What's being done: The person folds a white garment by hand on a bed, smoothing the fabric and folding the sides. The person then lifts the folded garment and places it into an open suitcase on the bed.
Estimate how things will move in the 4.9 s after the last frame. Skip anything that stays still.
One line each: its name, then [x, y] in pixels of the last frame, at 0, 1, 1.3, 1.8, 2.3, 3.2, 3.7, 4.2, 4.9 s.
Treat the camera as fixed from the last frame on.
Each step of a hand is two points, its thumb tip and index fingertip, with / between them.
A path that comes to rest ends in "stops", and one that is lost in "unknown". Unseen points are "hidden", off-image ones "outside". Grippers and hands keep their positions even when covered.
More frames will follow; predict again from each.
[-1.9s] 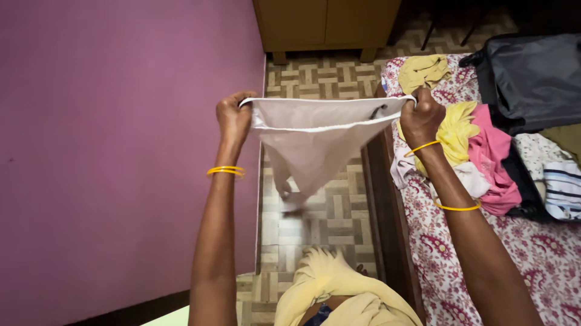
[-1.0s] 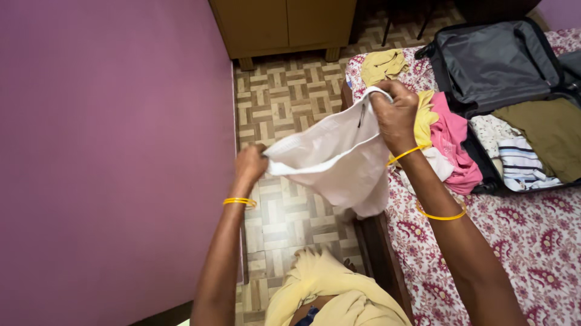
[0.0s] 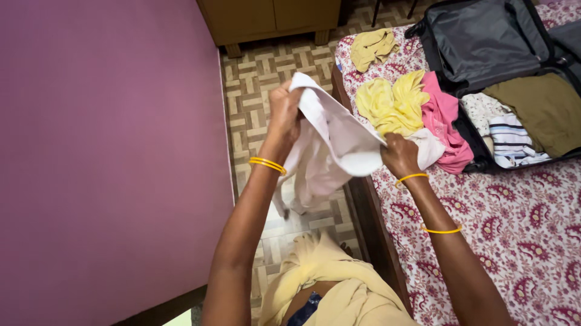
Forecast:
white leggings: [325, 149] [329, 153] [340, 163] [306, 149] [323, 143] [357, 151] [366, 149] [387, 162] [361, 162]
left hand: [305, 86]/[310, 85] [253, 78]/[254, 78] [272, 69]/[277, 63] [299, 66]/[302, 57] [337, 67]/[342, 59] [273, 100]/[282, 87] [307, 116]/[323, 108] [325, 140]/[322, 144] [303, 100]/[313, 95]
right hand: [385, 145]/[386, 141] [411, 156]/[397, 140] [419, 162]/[408, 143] [415, 164]/[401, 156] [343, 171]/[333, 154] [441, 118]/[441, 115] [471, 109]/[470, 104] [477, 106]/[475, 104] [442, 158]/[438, 149]

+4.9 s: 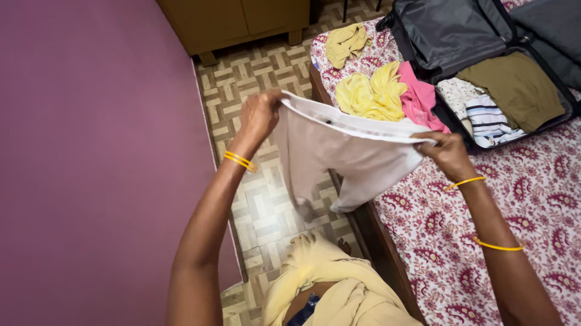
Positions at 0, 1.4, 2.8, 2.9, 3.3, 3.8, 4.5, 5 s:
white leggings: [343, 158] [339, 156] [334, 150] [335, 147] [347, 152] [330, 168] [334, 165] [342, 170]
left hand: [279, 103]/[288, 97] [259, 112]/[251, 114] [267, 112]/[265, 116] [269, 110]/[265, 115] [253, 88]/[252, 94] [339, 114]/[340, 120] [353, 117]/[350, 116] [363, 133]/[354, 91]
right hand: [420, 147]/[416, 138] [429, 136]/[432, 132] [427, 101]/[428, 97] [433, 101]/[436, 96] [457, 97]/[450, 88] [346, 115]/[351, 107] [356, 123]/[358, 107] [372, 115]/[368, 104]

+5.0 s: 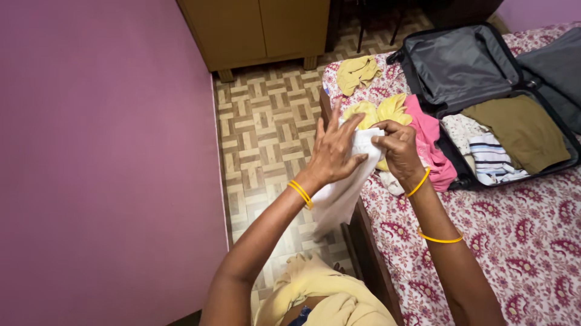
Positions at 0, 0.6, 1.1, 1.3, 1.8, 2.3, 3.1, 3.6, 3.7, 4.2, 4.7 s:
white leggings: [343, 188] [337, 189] [314, 169] [304, 162] [302, 159] [314, 165] [307, 156] [293, 149] [295, 150] [280, 146] [324, 201]
left hand: [366, 154]/[360, 115] [370, 154]/[360, 142] [345, 124]/[332, 116] [326, 112]/[318, 108] [321, 84]/[312, 85] [346, 100]/[330, 95] [352, 80]/[324, 73] [317, 56]/[294, 46] [325, 61]/[302, 55] [273, 56]/[252, 54] [265, 128]/[258, 119]
right hand: [376, 138]/[373, 127] [380, 140]/[375, 131] [338, 166]/[334, 161] [329, 161]/[323, 155] [328, 164]/[330, 161] [331, 187]/[340, 166] [323, 189]/[326, 186] [317, 187]/[320, 178] [313, 191]/[317, 180] [324, 196]/[325, 187] [409, 235]/[400, 238]

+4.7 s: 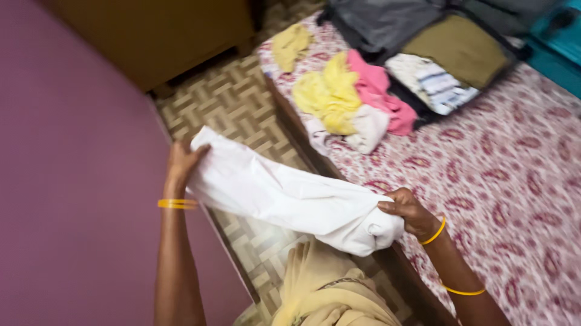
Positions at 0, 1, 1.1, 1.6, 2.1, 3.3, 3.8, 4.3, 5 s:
white leggings: [292, 197] outside outside [488, 175] [479, 173] [479, 173] [476, 173] [462, 174] [439, 189]
left hand: [209, 145]/[199, 138] [504, 84]/[528, 79] [483, 117]/[499, 110] [399, 216]/[402, 213] [388, 231]/[402, 213] [393, 226]/[398, 206] [377, 225]/[369, 216] [388, 221]/[376, 219] [351, 231]/[341, 229]
right hand: [380, 205]/[373, 209] outside outside [467, 216]/[469, 219] [442, 222]/[459, 214] [446, 212]/[464, 203] [439, 218]/[447, 206] [387, 189]/[380, 175] [346, 200]/[342, 191]

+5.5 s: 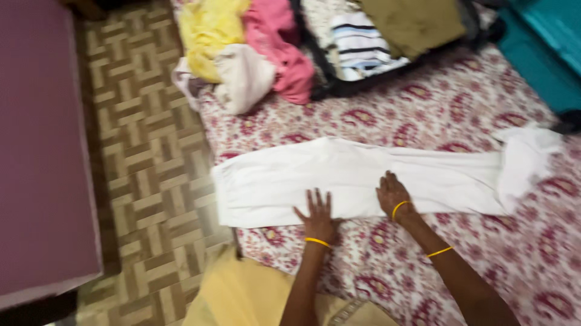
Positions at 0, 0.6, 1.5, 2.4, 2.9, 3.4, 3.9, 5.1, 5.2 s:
white leggings: [363, 181] [363, 181] [367, 174] [339, 164] [346, 167] [338, 171] [329, 167] [336, 172] [335, 172]
left hand: [338, 218]/[325, 190] [381, 217]/[370, 187] [358, 219]/[344, 219] [263, 202]/[268, 197] [255, 212]/[258, 209] [313, 197]/[309, 197] [312, 192]/[313, 193] [311, 194]/[311, 192] [303, 192]/[305, 194]
right hand: [377, 188]/[380, 174] [429, 194]/[440, 178] [377, 146]/[381, 131] [275, 125]/[282, 126] [292, 153]/[291, 141] [342, 147]/[343, 138] [322, 139]/[321, 138] [311, 138]/[312, 138] [310, 137]/[311, 138]

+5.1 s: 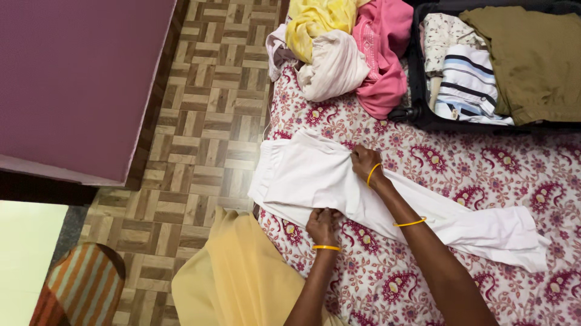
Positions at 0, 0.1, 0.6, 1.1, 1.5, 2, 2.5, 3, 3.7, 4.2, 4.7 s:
white leggings: [363, 197] [362, 196] [359, 196] [355, 188] [352, 189] [366, 193] [349, 187] [360, 192] [354, 195] [351, 192] [362, 198]
left hand: [329, 209]/[329, 206] [322, 204]/[323, 206] [289, 193]/[284, 190] [283, 183]/[286, 187] [281, 179]/[285, 185] [292, 198]/[278, 193] [375, 257]/[376, 224] [370, 250]/[381, 227] [385, 258]/[364, 219] [377, 262]/[385, 228] [384, 259]/[405, 238]
right hand: [353, 154]/[355, 154] [353, 153]/[354, 154] [327, 145]/[330, 142] [321, 125]/[321, 126] [323, 130]/[319, 127] [390, 168]/[391, 164] [456, 227]/[454, 213] [492, 279]/[491, 274] [413, 216]/[418, 208] [435, 216]/[435, 209] [506, 253]/[523, 256]

